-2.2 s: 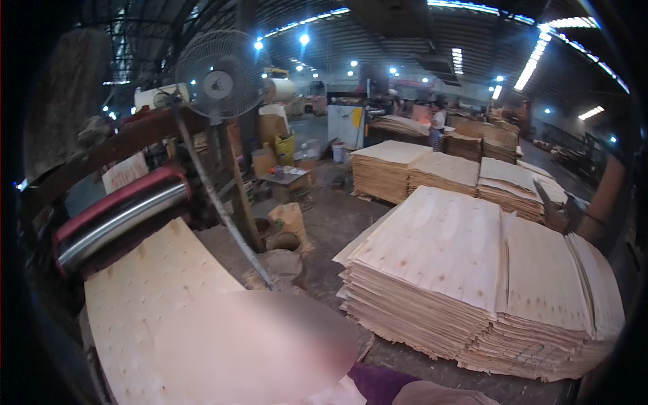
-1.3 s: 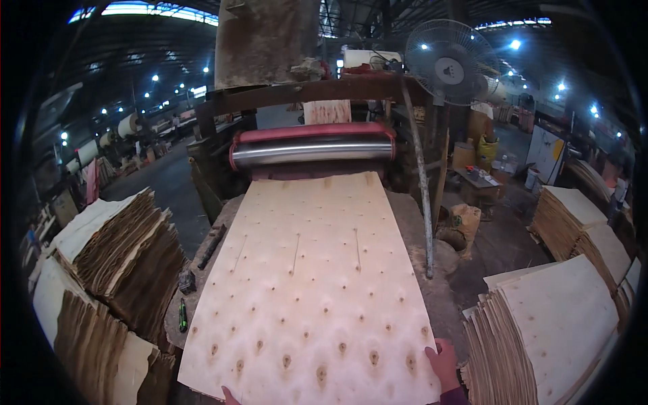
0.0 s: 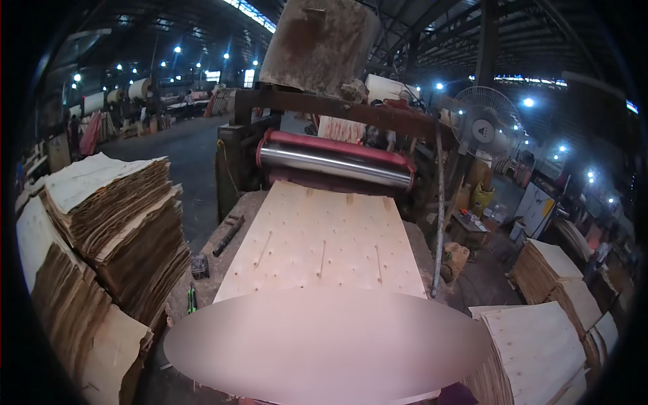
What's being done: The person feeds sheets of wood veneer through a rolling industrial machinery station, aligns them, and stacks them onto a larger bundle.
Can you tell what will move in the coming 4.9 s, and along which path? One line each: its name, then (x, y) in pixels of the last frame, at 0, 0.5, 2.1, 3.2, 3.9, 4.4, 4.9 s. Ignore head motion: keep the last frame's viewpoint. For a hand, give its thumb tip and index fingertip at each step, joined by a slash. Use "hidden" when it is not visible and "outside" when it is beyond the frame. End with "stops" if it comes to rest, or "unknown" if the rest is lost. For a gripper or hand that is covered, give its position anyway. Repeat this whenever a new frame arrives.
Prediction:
left hand: (244, 386)/(252, 389) (244, 389)/(251, 390) outside outside outside (231, 380)/(236, 385) (231, 390)/(236, 396)
right hand: (428, 362)/(436, 358) (427, 364)/(435, 361) outside outside (353, 404)/(355, 396) (360, 400)/(361, 392) (364, 401)/(365, 394)

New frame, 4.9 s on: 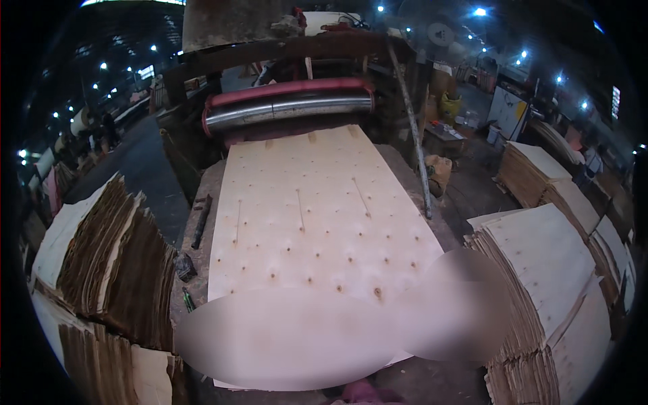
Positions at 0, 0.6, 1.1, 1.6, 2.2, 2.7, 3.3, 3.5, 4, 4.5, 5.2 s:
veneer sheet with many small knots: (306, 225) (306, 225) (306, 225) (306, 225) (306, 225) (306, 225) (312, 225) (315, 225) (301, 223) (303, 223) (325, 249)
left hand: (262, 383)/(270, 386) (262, 381)/(271, 384) (262, 366)/(272, 367) (302, 352)/(310, 353) (316, 392)/(325, 396) (304, 344)/(307, 346) (296, 377)/(304, 379) (313, 381)/(330, 382) (293, 364)/(302, 365) (291, 367)/(300, 365) (288, 366)/(298, 372)
right hand: (392, 355)/(391, 346) (394, 352)/(393, 344) (398, 348)/(396, 340) (427, 353)/(422, 348) (437, 308)/(443, 292) (436, 305)/(446, 286) (455, 291)/(446, 286) (471, 259)/(455, 252) (432, 301)/(429, 301) (436, 303)/(432, 303) (438, 298)/(434, 299)

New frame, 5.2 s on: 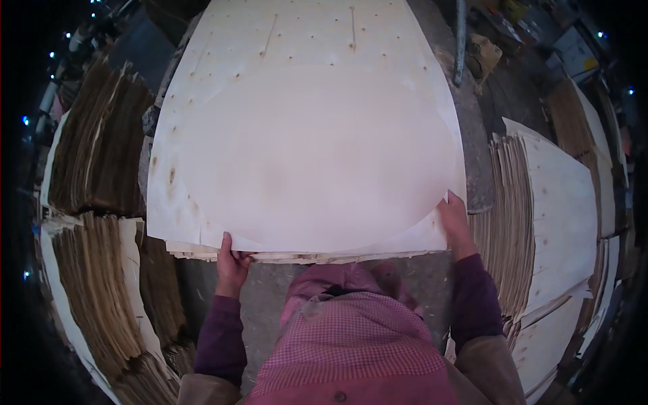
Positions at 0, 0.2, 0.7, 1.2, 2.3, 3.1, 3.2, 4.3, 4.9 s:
veneer sheet with many small knots: (304, 86) (300, 86) (316, 110) (316, 110) (289, 57) (266, 45) (278, 43) (272, 42) (276, 46)
left hand: (226, 234)/(235, 242) (221, 237)/(232, 251) (328, 312)/(337, 308) (325, 313)/(337, 310) (261, 286)/(267, 287) (199, 232)/(213, 234) (215, 226)/(228, 233) (207, 222)/(230, 218) (225, 244)/(243, 246)
right hand: (435, 194)/(429, 193) (434, 196)/(430, 195) (410, 306)/(410, 298) (406, 323)/(403, 329) (440, 222)/(455, 207) (470, 207)/(471, 190) (449, 199)/(453, 173) (289, 249)/(302, 211) (301, 245)/(304, 210)

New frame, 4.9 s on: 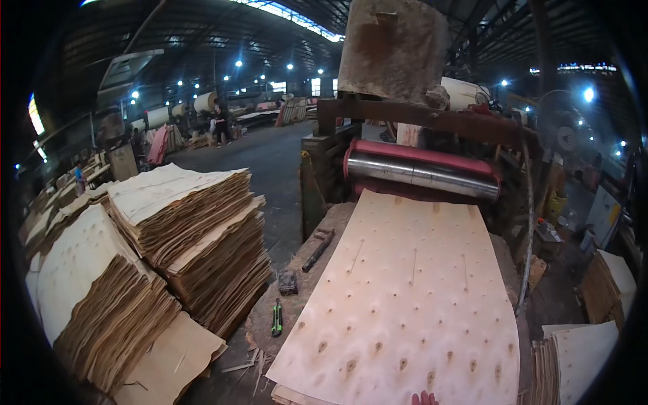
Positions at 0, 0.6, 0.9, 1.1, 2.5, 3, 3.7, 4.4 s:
veneer sheet with many small knots: (411, 281) (411, 282) (411, 282) (412, 282) (414, 284) (418, 280) (418, 247) (413, 224)
veneer sheet with split edge: hidden hidden hidden hidden hidden hidden (379, 364) (394, 322)
left hand: outside outside outside outside outside (315, 396)/(323, 395) (305, 369)/(305, 369) (297, 357)/(293, 354)

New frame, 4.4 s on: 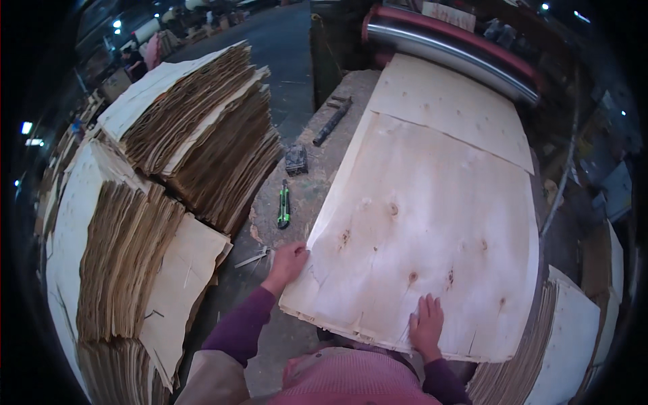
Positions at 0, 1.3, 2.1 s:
veneer sheet with split edge: (420, 218) (447, 195) (455, 134)
left hand: (308, 254)/(304, 250) (299, 263)/(305, 261) (289, 283)/(281, 278)
right hand: (414, 317)/(424, 299) (421, 365)/(439, 341) (458, 213)/(465, 198)

